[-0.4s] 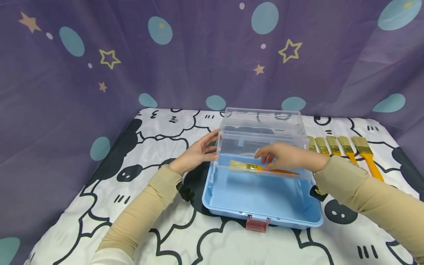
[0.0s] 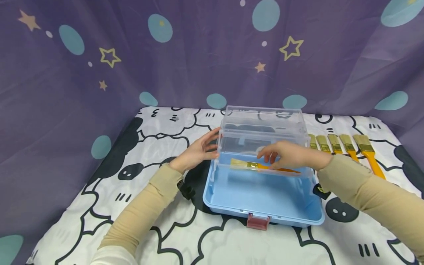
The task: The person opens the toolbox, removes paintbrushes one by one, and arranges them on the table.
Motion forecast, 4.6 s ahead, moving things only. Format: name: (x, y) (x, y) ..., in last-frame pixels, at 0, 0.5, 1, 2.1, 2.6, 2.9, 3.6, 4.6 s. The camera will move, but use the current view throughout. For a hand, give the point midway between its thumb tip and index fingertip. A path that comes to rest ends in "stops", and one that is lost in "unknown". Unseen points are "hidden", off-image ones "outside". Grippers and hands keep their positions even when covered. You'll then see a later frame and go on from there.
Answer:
orange-handled paintbrush: (265, 167) (265, 167) (266, 168) (267, 166) (270, 157) (272, 153) (282, 146) (302, 149)
right hand: (258, 164) (258, 164) (260, 166) (259, 165) (263, 156) (265, 153) (276, 145) (297, 148)

